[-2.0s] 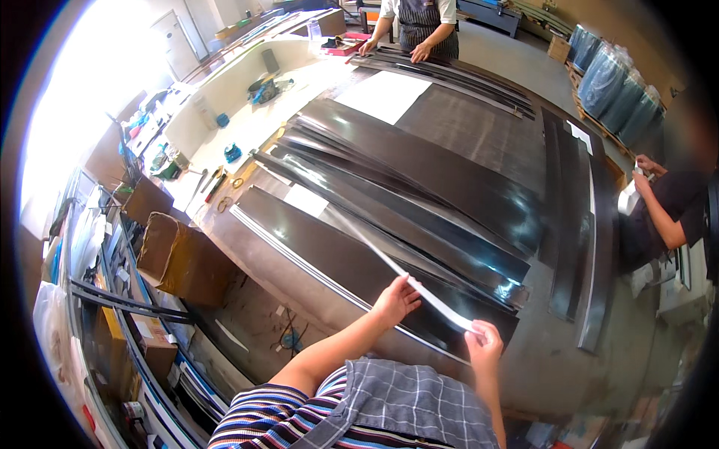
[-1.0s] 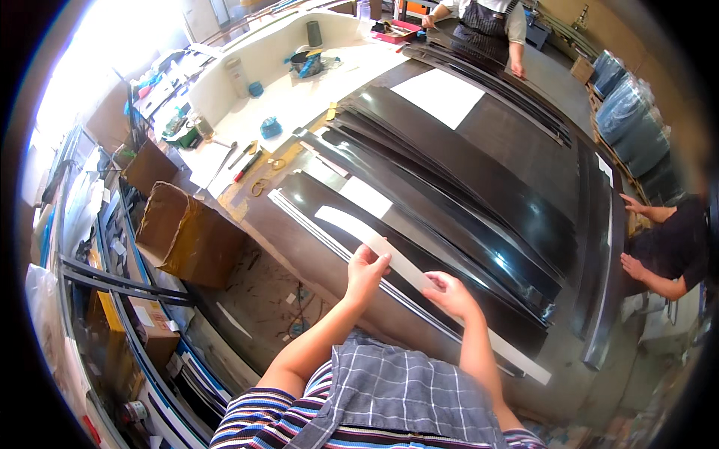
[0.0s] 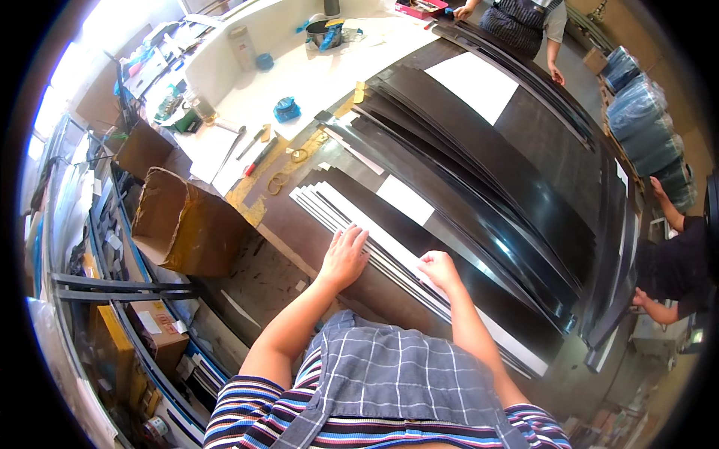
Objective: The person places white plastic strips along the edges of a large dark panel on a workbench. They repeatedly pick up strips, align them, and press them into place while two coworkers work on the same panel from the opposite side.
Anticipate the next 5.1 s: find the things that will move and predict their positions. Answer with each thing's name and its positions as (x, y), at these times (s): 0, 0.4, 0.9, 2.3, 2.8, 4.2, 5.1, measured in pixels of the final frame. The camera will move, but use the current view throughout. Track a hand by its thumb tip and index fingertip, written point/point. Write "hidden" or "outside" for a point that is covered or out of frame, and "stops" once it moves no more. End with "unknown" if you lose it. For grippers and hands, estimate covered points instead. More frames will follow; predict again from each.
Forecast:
long white plastic strip: (411, 263) (409, 259) (407, 257) (410, 267) (413, 270) (421, 275) (444, 297)
left hand: (366, 254)/(366, 232) (364, 247)/(360, 220) (360, 240)/(354, 214) (320, 210)/(327, 198) (322, 208)/(326, 197) (350, 217)/(335, 199) (420, 274)/(408, 267)
right hand: (418, 266)/(420, 266) (421, 265)/(422, 265) (421, 265)/(423, 265) (448, 295)/(452, 297) (449, 295)/(452, 298) (449, 295)/(451, 296) (514, 354)/(517, 356)

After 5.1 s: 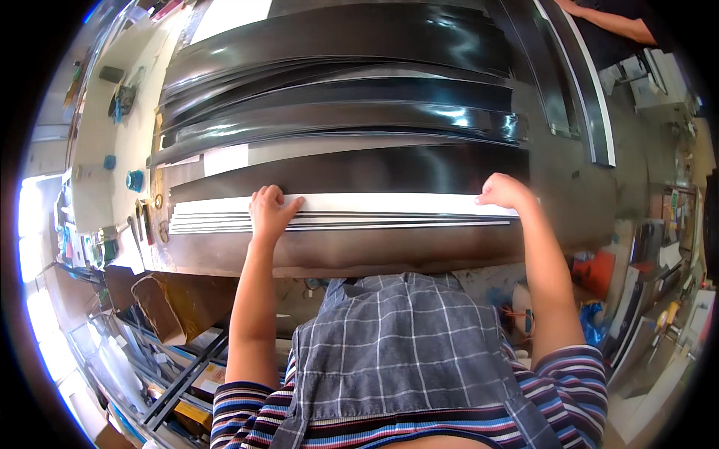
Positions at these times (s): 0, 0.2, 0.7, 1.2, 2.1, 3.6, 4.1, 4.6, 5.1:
long white plastic strip: (335, 203) (341, 203) (353, 205) (344, 208) (325, 213) (327, 205) stops
left hand: (297, 201)/(279, 205) (318, 201)/(309, 203) (381, 202)/(360, 206) (373, 203)/(354, 206) (432, 210)/(425, 210) (545, 230)/(542, 238) (536, 223)/(532, 232) (462, 192)/(457, 191) (363, 186)/(348, 165)
right hand: (479, 204)/(488, 202) (474, 203)/(485, 201) (510, 207)/(517, 204) (509, 207)/(516, 204) (502, 200)/(504, 206) (373, 280)/(372, 257) (365, 263)/(369, 255) (438, 188)/(439, 183) (516, 188)/(526, 178)

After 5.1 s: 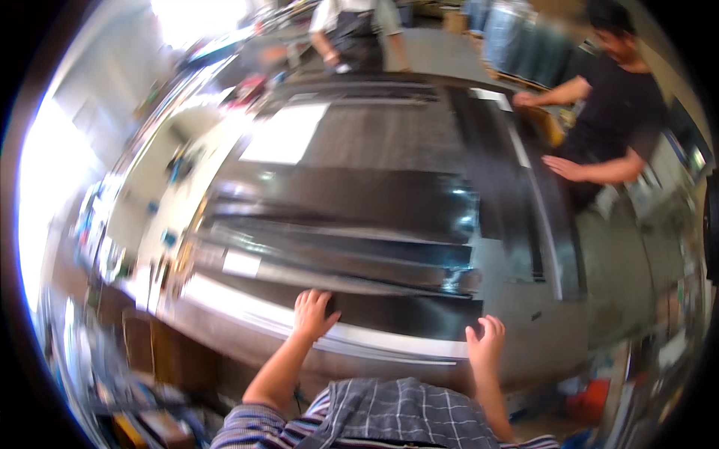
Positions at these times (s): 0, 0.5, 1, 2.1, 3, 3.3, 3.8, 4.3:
long white plastic strip: (311, 327) (311, 327) (309, 322) (295, 339) (311, 346) (311, 349) (318, 351) (309, 352)
stack of dark panels with white edges: (326, 313) (326, 313) (319, 308) (308, 350) (323, 332) (317, 335) (324, 337) (314, 337)
left hand: (337, 315)/(329, 297) (324, 301)/(315, 277) (307, 307)/(301, 291) (302, 351)/(303, 347) (299, 322)/(303, 315) (202, 302)/(196, 296) (199, 301)/(198, 299) (195, 305)/(192, 302)
right hand: (468, 331)/(479, 322) (390, 316)/(392, 293) (366, 308)/(367, 293) (387, 364)/(383, 360) (387, 338)/(391, 329) (473, 352)/(486, 351) (493, 356)/(504, 363) (477, 347)/(490, 357)

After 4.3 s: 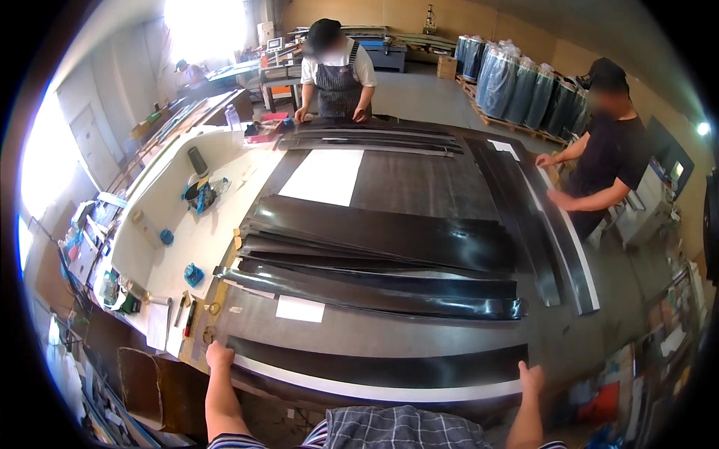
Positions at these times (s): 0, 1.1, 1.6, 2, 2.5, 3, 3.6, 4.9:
left hand: (227, 350)/(221, 347) (350, 370)/(350, 363) (352, 370)/(351, 369) (347, 356)/(347, 353) (379, 325)/(380, 301) (418, 260)/(430, 243) (389, 351)/(391, 340) (371, 361)/(374, 358)
right hand: (522, 364)/(531, 371) (432, 360)/(447, 360) (444, 371)/(444, 370) (439, 355)/(439, 355) (437, 357)/(437, 357) (441, 362)/(442, 365) (438, 356)/(437, 358) (437, 358)/(437, 359)

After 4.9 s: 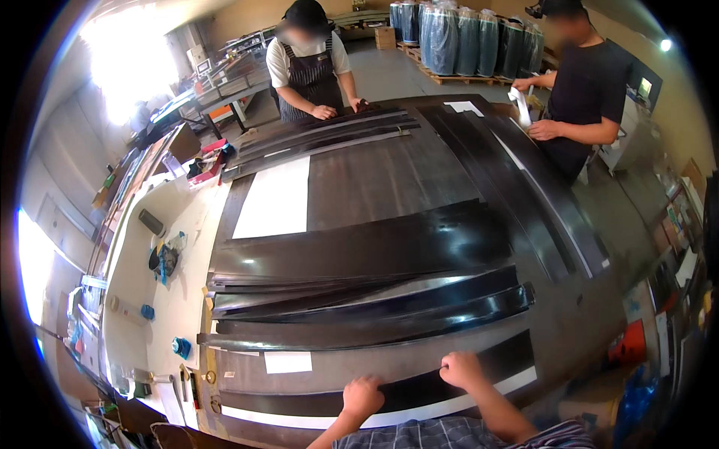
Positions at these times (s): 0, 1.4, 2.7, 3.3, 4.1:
long glossy dark panel: (359, 245) (362, 250) (400, 267) (399, 383) (358, 367)
left hand: (376, 391)/(379, 386) (577, 368)/(591, 352) (319, 331)/(329, 318) (273, 399)/(280, 399) (404, 352)/(392, 332)
right hand: (445, 369)/(445, 369) (483, 255)/(488, 265) (542, 279)/(540, 268) (542, 365)/(540, 362) (506, 290)/(494, 294)

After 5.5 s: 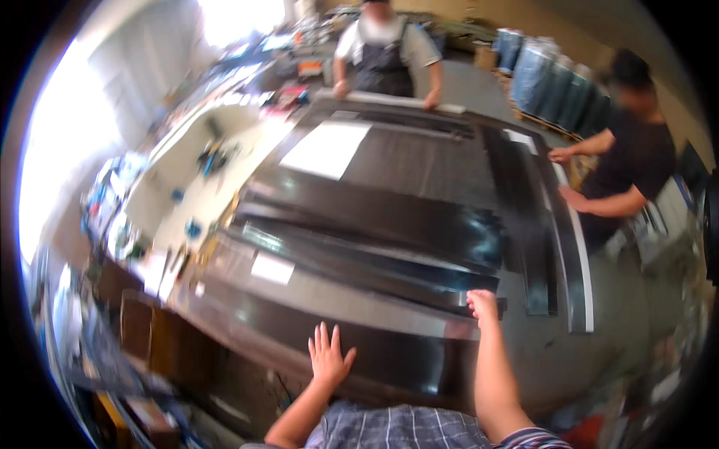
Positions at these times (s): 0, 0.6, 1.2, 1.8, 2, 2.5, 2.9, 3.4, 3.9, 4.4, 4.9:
long white plastic strip: (348, 283) (334, 274) (365, 334) (313, 325) (311, 321) (282, 322) (279, 321) (280, 322) (284, 324) (297, 335) (303, 338)
left hand: (355, 351)/(336, 328) (366, 333)/(351, 317) (283, 289)/(291, 279) (251, 311)/(242, 304) (252, 317)/(242, 308) (252, 318)/(239, 302) (251, 318)/(237, 302) (245, 312)/(232, 298) (230, 300)/(225, 295) stops
right hand: (468, 293)/(468, 294) (470, 318)/(464, 314) (529, 372)/(533, 364) (325, 328)/(328, 328) (324, 326)/(326, 325) (303, 328)/(306, 328) (300, 327)/(301, 326) (304, 329)/(306, 328) (302, 331)/(307, 330) (368, 362)/(382, 365) (364, 362)/(376, 363)

